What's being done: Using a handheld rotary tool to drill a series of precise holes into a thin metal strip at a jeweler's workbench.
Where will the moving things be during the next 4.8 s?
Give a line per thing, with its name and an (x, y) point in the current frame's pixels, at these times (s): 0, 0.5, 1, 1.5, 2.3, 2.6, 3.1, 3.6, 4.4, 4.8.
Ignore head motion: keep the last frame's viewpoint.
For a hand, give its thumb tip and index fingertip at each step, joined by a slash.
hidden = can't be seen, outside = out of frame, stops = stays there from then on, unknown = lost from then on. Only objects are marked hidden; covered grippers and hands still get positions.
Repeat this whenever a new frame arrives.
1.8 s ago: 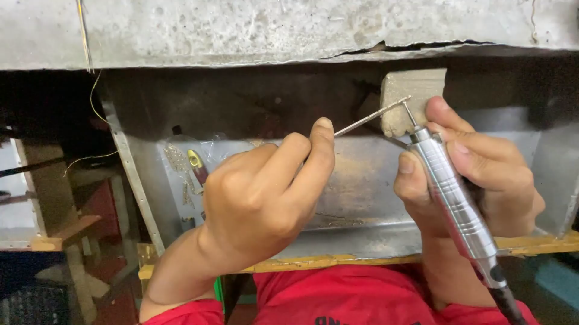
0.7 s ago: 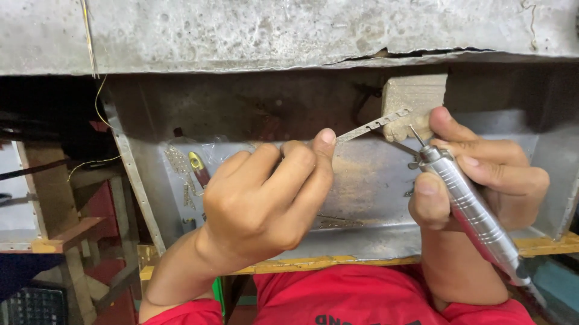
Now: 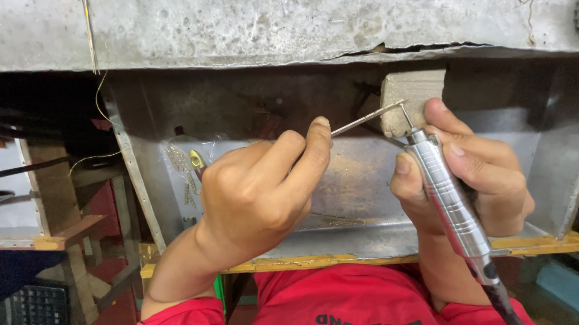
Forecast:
silver rotary tool handpiece: (450, 199) (457, 197) (462, 195) (464, 193) (461, 194) (467, 207) (454, 200) (455, 198) (458, 198) (457, 202)
left hand: (283, 146)/(323, 126) (287, 139)/(324, 123) (290, 136)/(324, 122) (293, 135)/(325, 121) (288, 133)/(321, 123) (299, 139)/(324, 129) (290, 154)/(329, 125) (296, 148)/(331, 124) (302, 144)/(333, 126) (296, 153)/(332, 124)
right hand: (397, 157)/(449, 156) (400, 154)/(454, 149) (405, 141)/(459, 146) (406, 141)/(465, 142) (403, 158)/(459, 147) (418, 158)/(475, 160) (401, 157)/(453, 158) (402, 155)/(454, 156) (398, 141)/(454, 149) (398, 162)/(450, 159)

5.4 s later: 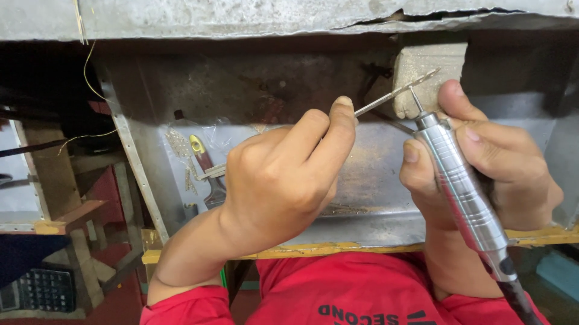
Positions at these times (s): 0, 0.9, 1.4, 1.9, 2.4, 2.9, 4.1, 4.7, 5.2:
silver rotary tool handpiece: (464, 185) (469, 183) (463, 185) (465, 185) (469, 183) (462, 185) (468, 186) (482, 199) (457, 189)
thin metal strip: (380, 100) (380, 101) (388, 97) (388, 97) (389, 96) (393, 94) stops
left hand: (306, 133)/(345, 103) (307, 134)/(344, 102) (311, 129)/(353, 99) (315, 125)/(353, 99) (313, 126)/(353, 98) (319, 126)/(357, 95) (327, 117)/(361, 95) (376, 118)/(358, 95) (355, 103)/(358, 103)
right hand: (407, 146)/(461, 142) (408, 142)/(467, 135) (406, 143)/(459, 142) (409, 146)/(463, 136) (406, 141)/(464, 134) (404, 147)/(460, 143) (401, 141)/(460, 140) (436, 157)/(483, 142) (400, 153)/(458, 145)

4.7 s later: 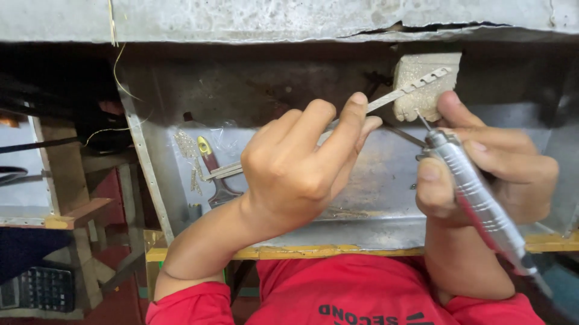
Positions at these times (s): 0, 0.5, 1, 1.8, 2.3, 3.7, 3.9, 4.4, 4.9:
silver rotary tool handpiece: (475, 196) (451, 186) (451, 183) (453, 182) (454, 183) (455, 182) (454, 181) (461, 182) (463, 180)
left hand: (376, 118)/(360, 97) (357, 103)/(360, 104) (358, 100)/(356, 116) (363, 96)/(344, 144) (364, 100)/(343, 156) (365, 100)/(346, 147) (366, 99)/(347, 148) (362, 101)/(355, 126) (356, 100)/(338, 150)
right hand: (432, 157)/(476, 142) (399, 153)/(452, 145) (400, 146)/(451, 142) (400, 149)/(450, 142) (400, 148)/(451, 140) (400, 146)/(451, 142) (400, 141)/(450, 139) (406, 149)/(458, 141) (405, 145)/(458, 139)

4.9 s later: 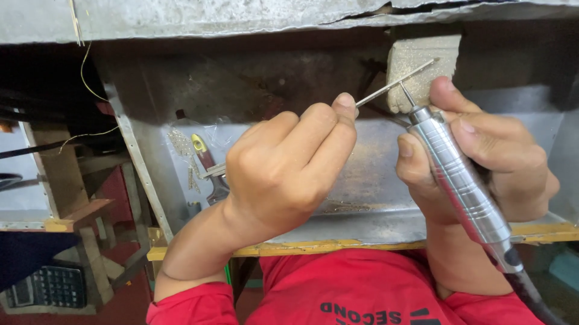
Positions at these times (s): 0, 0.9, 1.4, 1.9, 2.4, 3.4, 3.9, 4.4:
silver rotary tool handpiece: (461, 177) (460, 177) (462, 177) (462, 177) (462, 177) (460, 177) (475, 181) (460, 183)
thin metal strip: (380, 91) (382, 90) (381, 92) (382, 92) (382, 91) (380, 92) (377, 90) (365, 91)
left hand: (342, 95)/(325, 149) (345, 97)/(323, 160) (345, 97)/(327, 154) (346, 97)/(328, 157) (344, 97)/(327, 151) (345, 97)/(326, 157) (340, 107)/(342, 105) (330, 101)/(329, 116)
right hand: (399, 141)/(457, 133) (397, 141)/(455, 134) (399, 144)/(461, 135) (397, 144)/(460, 135) (399, 142)/(459, 134) (399, 142)/(459, 134) (426, 148)/(475, 131) (406, 150)/(472, 135)

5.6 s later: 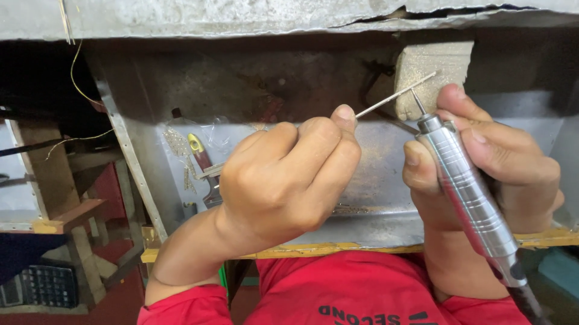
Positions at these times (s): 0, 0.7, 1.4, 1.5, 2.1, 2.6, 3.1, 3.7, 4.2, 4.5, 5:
left hand: (344, 109)/(322, 167) (343, 109)/(325, 167) (345, 110)/(323, 166) (345, 109)/(323, 165) (331, 113)/(314, 152) (332, 113)/(313, 160) stops

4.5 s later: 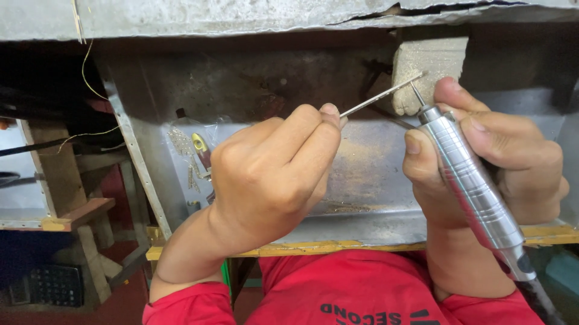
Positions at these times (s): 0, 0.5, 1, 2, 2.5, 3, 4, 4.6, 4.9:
left hand: (326, 106)/(315, 149) (326, 106)/(314, 152) (328, 107)/(315, 149) (318, 109)/(305, 156) (315, 108)/(305, 156) (318, 110)/(309, 147) (318, 112)/(309, 151) (314, 110)/(310, 150) (318, 113)/(308, 153)
right hand: (408, 141)/(474, 135) (403, 134)/(471, 134) (406, 130)/(475, 132) (409, 136)/(476, 133) (407, 136)/(479, 133) (408, 134)/(478, 132) (405, 130)/(472, 129) (404, 125)/(475, 131) (412, 140)/(483, 135)

